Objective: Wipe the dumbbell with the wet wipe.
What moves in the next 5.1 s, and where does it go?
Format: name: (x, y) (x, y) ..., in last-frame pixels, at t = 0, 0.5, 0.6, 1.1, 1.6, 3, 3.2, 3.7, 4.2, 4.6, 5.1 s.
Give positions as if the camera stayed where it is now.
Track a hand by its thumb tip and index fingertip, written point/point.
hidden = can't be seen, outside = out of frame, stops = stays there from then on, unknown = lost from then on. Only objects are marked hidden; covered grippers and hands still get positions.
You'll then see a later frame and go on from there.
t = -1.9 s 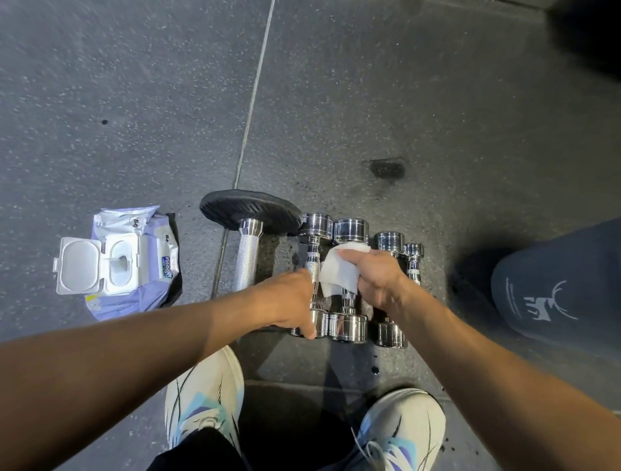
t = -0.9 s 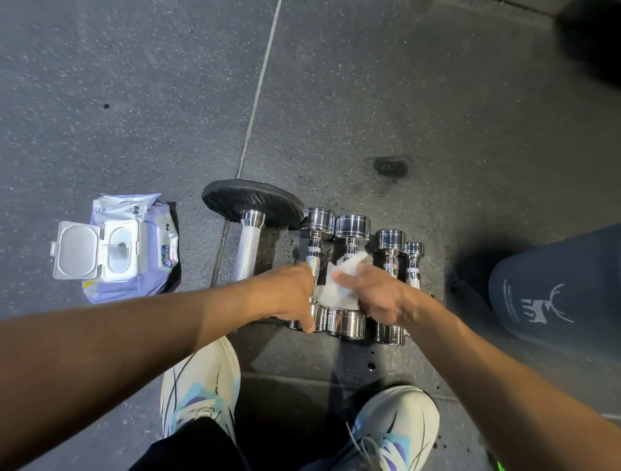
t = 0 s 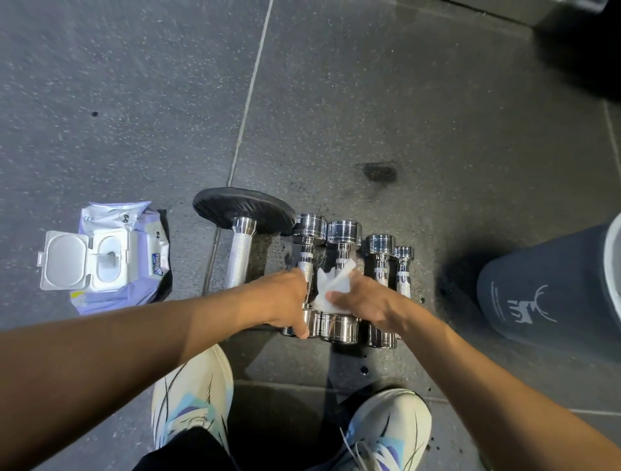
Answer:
white wet wipe: (335, 286) (334, 285) (336, 272) (338, 273) (336, 272) (335, 275) (333, 267) (334, 276) (334, 283) (340, 270) (332, 287)
right hand: (327, 296)/(331, 289) (331, 278)/(331, 276) (336, 259)/(336, 261) (341, 264)/(342, 272) (339, 267)/(342, 269) (347, 262)/(337, 268) (341, 248)/(336, 256) (342, 259)/(337, 268) (344, 271)/(342, 290) (353, 255)/(340, 264) (329, 304)/(334, 290)

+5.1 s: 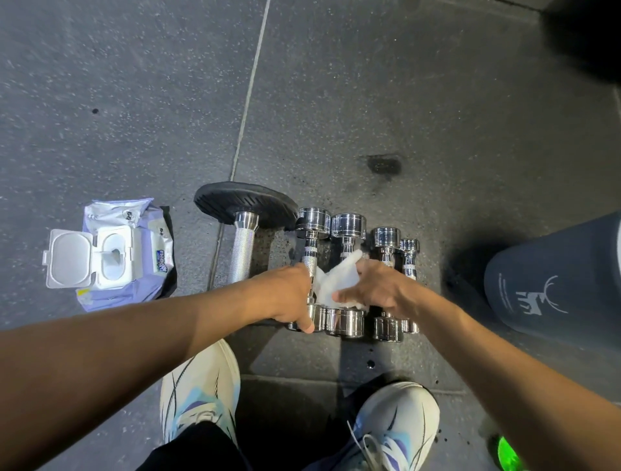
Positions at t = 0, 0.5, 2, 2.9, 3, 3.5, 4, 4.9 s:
white wet wipe: (338, 282) (338, 270) (345, 280) (343, 269) (342, 269) (342, 286) (339, 273) (339, 271)
right hand: (335, 299)/(339, 285) (335, 281)/(336, 266) (361, 281)/(365, 279) (351, 301)/(344, 269) (358, 316)/(337, 279) (361, 294)/(346, 281) (343, 304)/(332, 290) (353, 282)/(350, 281)

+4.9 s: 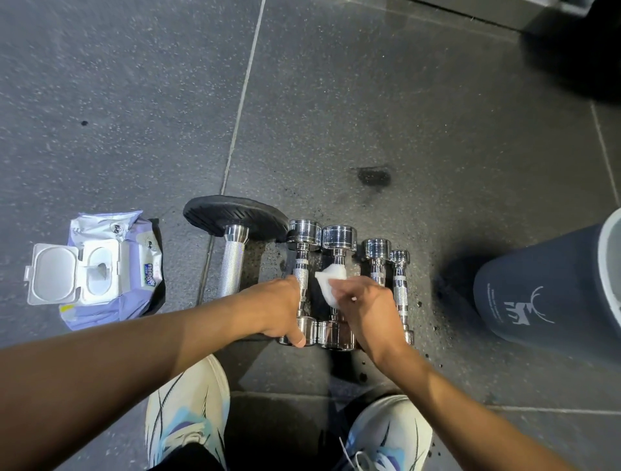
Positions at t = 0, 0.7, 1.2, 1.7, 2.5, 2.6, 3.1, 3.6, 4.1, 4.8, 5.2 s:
white wet wipe: (330, 283) (331, 270) (332, 268) (332, 272) (412, 251) (394, 254) (367, 294) (361, 287) (363, 321) (364, 273) (360, 310)
left hand: (306, 344)/(291, 292) (304, 344)/(289, 296) (306, 343)/(292, 294) (304, 342)/(290, 294) (304, 343)/(290, 299) (304, 343)/(291, 298) (306, 344)/(292, 298) (303, 344)/(290, 295) (297, 346)/(288, 299) (299, 346)/(288, 291) (249, 334)/(264, 307)
right hand: (344, 294)/(341, 293) (343, 282)/(336, 279) (340, 278)/(332, 274) (336, 282)/(328, 279) (418, 256)/(429, 237) (408, 261)/(401, 249) (366, 323)/(360, 300) (368, 305)/(358, 285) (375, 336)/(359, 320) (368, 293)/(352, 269) (362, 335)/(345, 303)

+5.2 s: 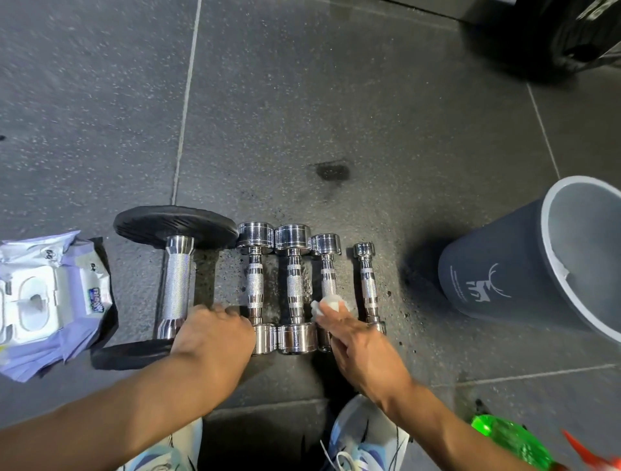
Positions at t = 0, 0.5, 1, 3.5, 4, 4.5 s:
white wet wipe: (329, 308) (316, 277) (320, 317) (323, 282) (323, 278) (337, 231)
left hand: (214, 350)/(228, 318) (215, 340)/(241, 307) (216, 342)/(251, 300) (219, 349)/(252, 306) stops
right hand: (333, 334)/(313, 304) (332, 289)/(313, 273) (337, 334)/(315, 320) (328, 293)/(338, 280) (328, 283)/(336, 276) (348, 239)/(342, 231)

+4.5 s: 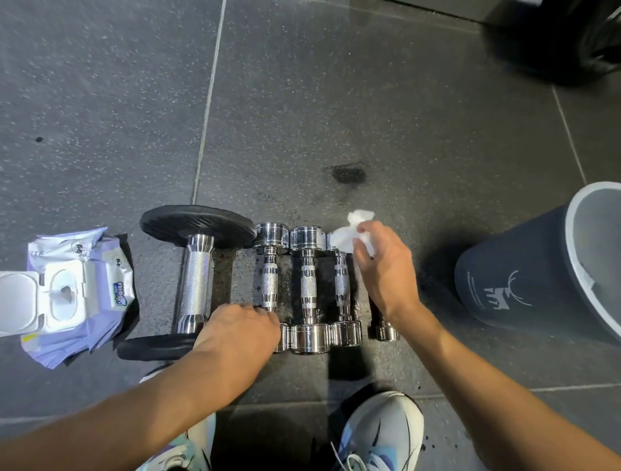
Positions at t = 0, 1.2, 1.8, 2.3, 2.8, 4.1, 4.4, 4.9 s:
white wet wipe: (352, 233) (351, 289) (343, 338) (338, 291) (341, 289) (338, 302) (337, 271) (343, 313)
right hand: (363, 242)/(358, 234) (363, 297)/(355, 291) (355, 352)/(346, 351) (351, 298)/(341, 291) (344, 308)/(337, 294) (332, 302)/(327, 297) (341, 280)/(335, 272) (343, 308)/(336, 308)

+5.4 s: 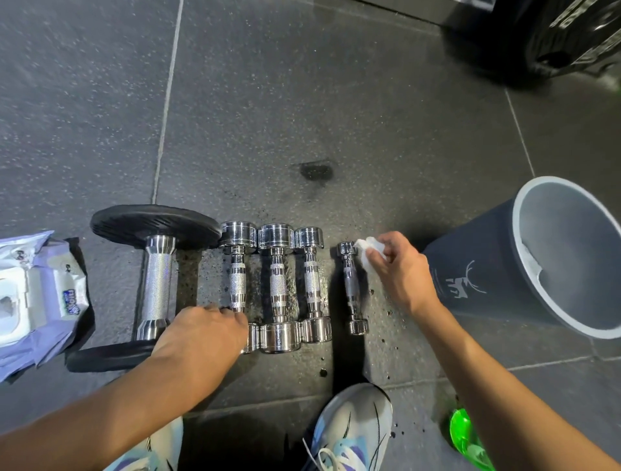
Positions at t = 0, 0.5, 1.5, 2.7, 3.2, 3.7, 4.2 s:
white wet wipe: (368, 252) (347, 281) (341, 262) (308, 269) (301, 271) (307, 271) (292, 256)
smallest chrome dumbbell: (352, 287) (349, 287) (334, 265) (281, 266) (271, 268) (261, 268) (265, 262)
left hand: (197, 345)/(234, 306) (196, 346)/(235, 305) (261, 338)/(248, 291) (285, 332)/(265, 323) (294, 360)/(277, 355) (293, 342)/(260, 339) (270, 322)/(244, 302)
right hand: (372, 248)/(379, 240) (343, 289)/(358, 270) (332, 267)/(340, 261) (291, 228)/(310, 239) (276, 234)/(302, 243) (286, 242)/(307, 257) (291, 234)/(292, 241)

